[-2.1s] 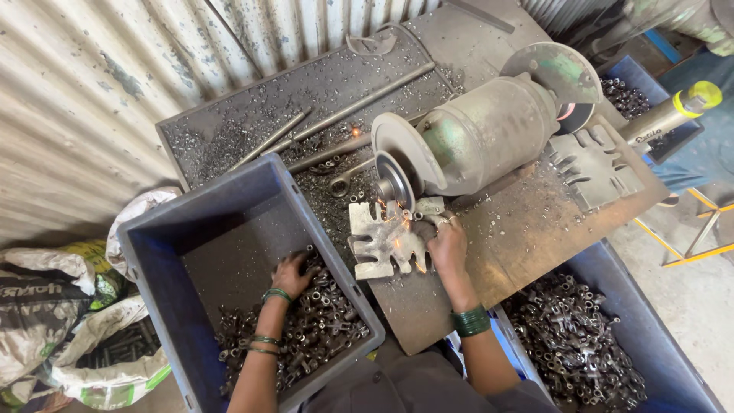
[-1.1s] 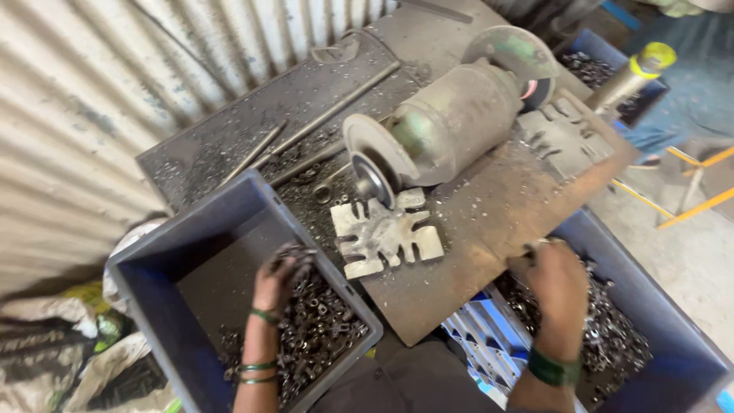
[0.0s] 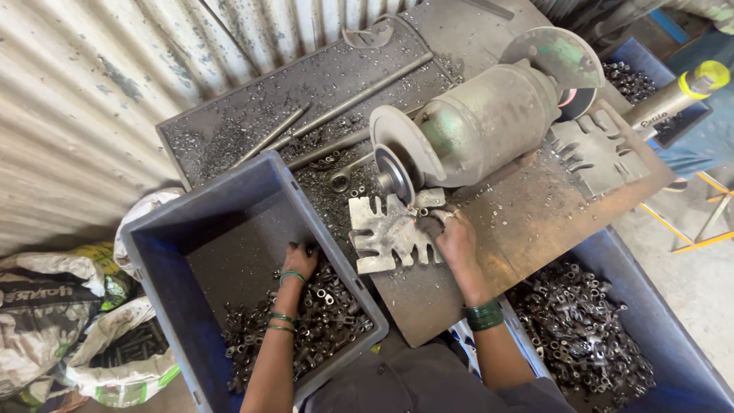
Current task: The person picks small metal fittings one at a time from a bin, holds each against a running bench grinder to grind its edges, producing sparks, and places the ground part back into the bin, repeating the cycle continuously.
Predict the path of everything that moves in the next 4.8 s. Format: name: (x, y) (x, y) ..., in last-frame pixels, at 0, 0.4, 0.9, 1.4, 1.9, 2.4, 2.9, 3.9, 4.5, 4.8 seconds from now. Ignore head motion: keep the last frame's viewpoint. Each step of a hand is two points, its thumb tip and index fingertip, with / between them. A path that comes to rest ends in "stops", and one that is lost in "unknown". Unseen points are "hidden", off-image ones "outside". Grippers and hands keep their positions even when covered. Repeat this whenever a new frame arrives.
small metal fitting: hidden hidden hidden hidden (357, 281) (406, 252) (423, 240) (418, 225) (420, 217) (429, 207)
handful of dark metal fittings: hidden hidden hidden hidden hidden hidden hidden (283, 246) (298, 273) (319, 290)
left hand: (324, 240)/(311, 233) (328, 248)/(320, 243) (312, 249)/(303, 243) (274, 245)/(282, 242) (349, 285)/(353, 281) (355, 274)/(352, 265) (329, 257)/(305, 232) (294, 232)/(285, 225) (277, 253)/(289, 254) (304, 267)/(311, 262)
right hand: (422, 221)/(429, 210) (423, 222)/(429, 212) (420, 234)/(428, 225) (530, 282)/(543, 275) (378, 281)/(378, 273) (398, 261)/(398, 256) (407, 246)/(427, 230) (428, 229)/(428, 216) (418, 230)/(426, 219) (427, 218)/(432, 211)

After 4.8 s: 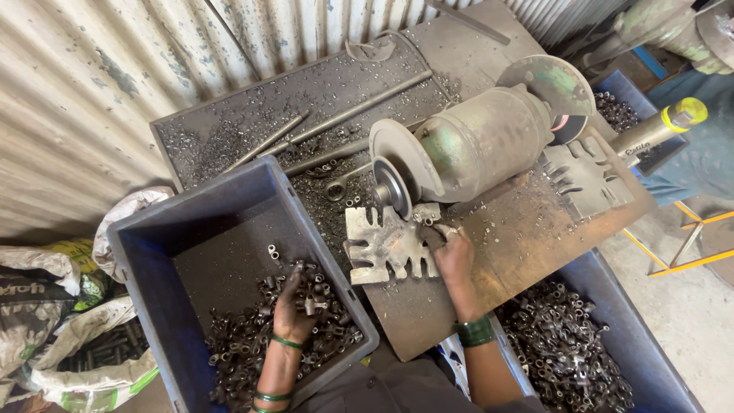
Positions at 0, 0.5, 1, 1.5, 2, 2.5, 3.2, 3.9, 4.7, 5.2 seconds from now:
small metal fitting: (425, 221) (425, 225) (417, 229) (414, 229) (449, 242) hidden hidden hidden hidden hidden
small metal fitting: hidden hidden (324, 281) (334, 279) (324, 295) (344, 302) (420, 229) (417, 231) (412, 226) (405, 227)
handful of dark metal fittings: (311, 301) (319, 301) (305, 290) (310, 290) (303, 297) (316, 300) (310, 295) (307, 283) (313, 291) (314, 289)
left hand: (297, 275)/(304, 271) (309, 282)/(313, 270) (317, 285)/(318, 276) (328, 290)/(320, 275) (328, 296)/(319, 284) (333, 298)/(330, 282) (295, 273)/(304, 274) (324, 287)/(315, 274) (335, 297)/(328, 276) (336, 291)/(330, 271)
right hand: (423, 232)/(428, 226) (427, 237)/(431, 228) (422, 239)/(428, 229) (417, 240)/(424, 227) (440, 255)/(450, 244) (369, 298)/(363, 286) (419, 239)/(421, 234) (421, 241)/(427, 231) (421, 237)/(425, 224) (413, 236)/(418, 226)

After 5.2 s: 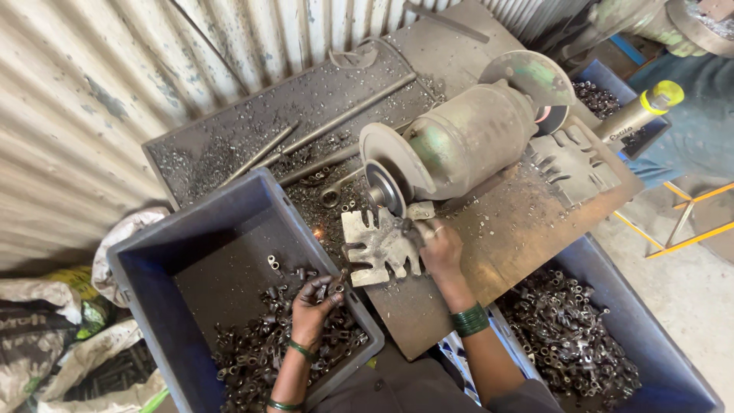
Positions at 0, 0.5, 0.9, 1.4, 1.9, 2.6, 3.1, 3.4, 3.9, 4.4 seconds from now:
small metal fitting: (339, 280) (342, 326) (390, 285) (405, 223) (403, 221) hidden hidden hidden hidden hidden
small metal fitting: hidden hidden hidden hidden hidden (343, 267) (395, 249) (411, 236) (410, 231) (412, 223)
handful of dark metal fittings: (319, 293) (322, 322) hidden hidden hidden hidden hidden hidden hidden hidden
left hand: (341, 293)/(333, 274) (342, 334)/(345, 318) (301, 266)/(299, 260) (288, 251)/(269, 238) (279, 245)/(277, 238) (335, 274)/(337, 264) (345, 264)/(346, 257) (338, 264)/(342, 262) (320, 260)/(323, 257) (318, 262)/(322, 261)
right hand: (411, 233)/(416, 222) (464, 338)/(470, 312) (415, 307)/(399, 276) (406, 234)/(412, 225) (404, 229)/(409, 217) (428, 276)/(416, 271) (404, 257)/(399, 245) (424, 234)/(416, 232) (414, 241)/(420, 229) (417, 233)/(422, 221)

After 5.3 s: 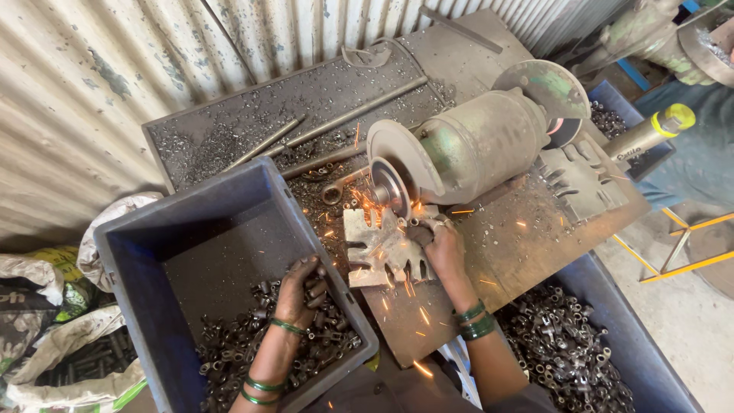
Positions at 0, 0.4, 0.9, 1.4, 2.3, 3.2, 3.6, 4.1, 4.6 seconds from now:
left hand: (313, 261)/(316, 261) (302, 254)/(309, 249) (354, 285)/(349, 268) (385, 306)/(381, 288) (393, 301)/(394, 293) (405, 310)/(406, 299) (413, 316)/(408, 301) (405, 306)/(404, 287) (419, 321)/(418, 299)
right hand: (413, 231)/(419, 222) (416, 228)/(419, 221) (506, 279)/(478, 258) (382, 281)/(390, 275) (398, 279)/(406, 276) (410, 307)/(418, 295) (416, 298)/(415, 283) (403, 287)/(414, 280) (427, 302)/(435, 291)

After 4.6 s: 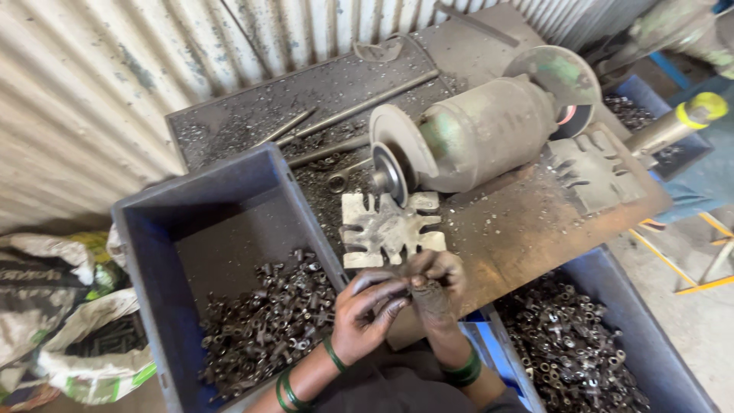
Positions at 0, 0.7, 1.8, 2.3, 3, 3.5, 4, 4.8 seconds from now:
left hand: (410, 304)/(408, 282) (403, 296)/(410, 278) (404, 286)/(401, 275) (402, 301)/(396, 283) (398, 291)/(397, 275) (409, 309)/(408, 289) (278, 305)/(268, 292) (307, 271)/(285, 254)
right hand: (419, 286)/(429, 276) (419, 265)/(415, 256) (411, 263)/(416, 256) (400, 277)/(415, 263) (406, 271)/(409, 264) (410, 273)/(409, 260) (424, 251)/(424, 247) (435, 266)/(407, 277)

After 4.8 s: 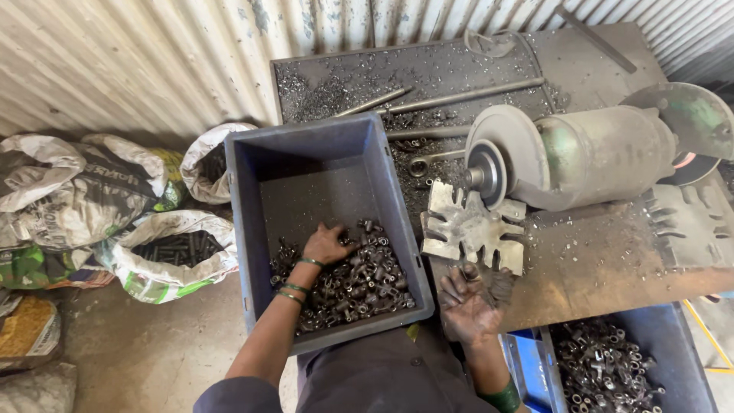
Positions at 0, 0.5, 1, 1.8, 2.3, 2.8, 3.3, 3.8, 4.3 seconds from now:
small metal fitting: hidden (384, 244) (426, 257) (489, 231) (489, 224) (492, 222) (507, 240) hidden hidden
handful of dark metal fittings: hidden (349, 239) (349, 237) (337, 224) (376, 239) (385, 246) (386, 245) (394, 252) (398, 251)
left hand: (367, 243)/(346, 221) (366, 242)/(354, 227) (363, 241)/(357, 225) (327, 197)/(342, 201) (365, 207)/(390, 219) (366, 215)/(394, 224) (369, 212)/(393, 223) (377, 214)/(405, 230) (381, 213)/(414, 236)
right hand: (500, 275)/(469, 277) (384, 265)/(391, 257) (441, 245)/(428, 236) (485, 244)/(493, 235) (490, 233)/(500, 228) (492, 230)/(500, 223) (495, 238)/(508, 236) (552, 273)/(549, 244) (546, 254)/(557, 222)

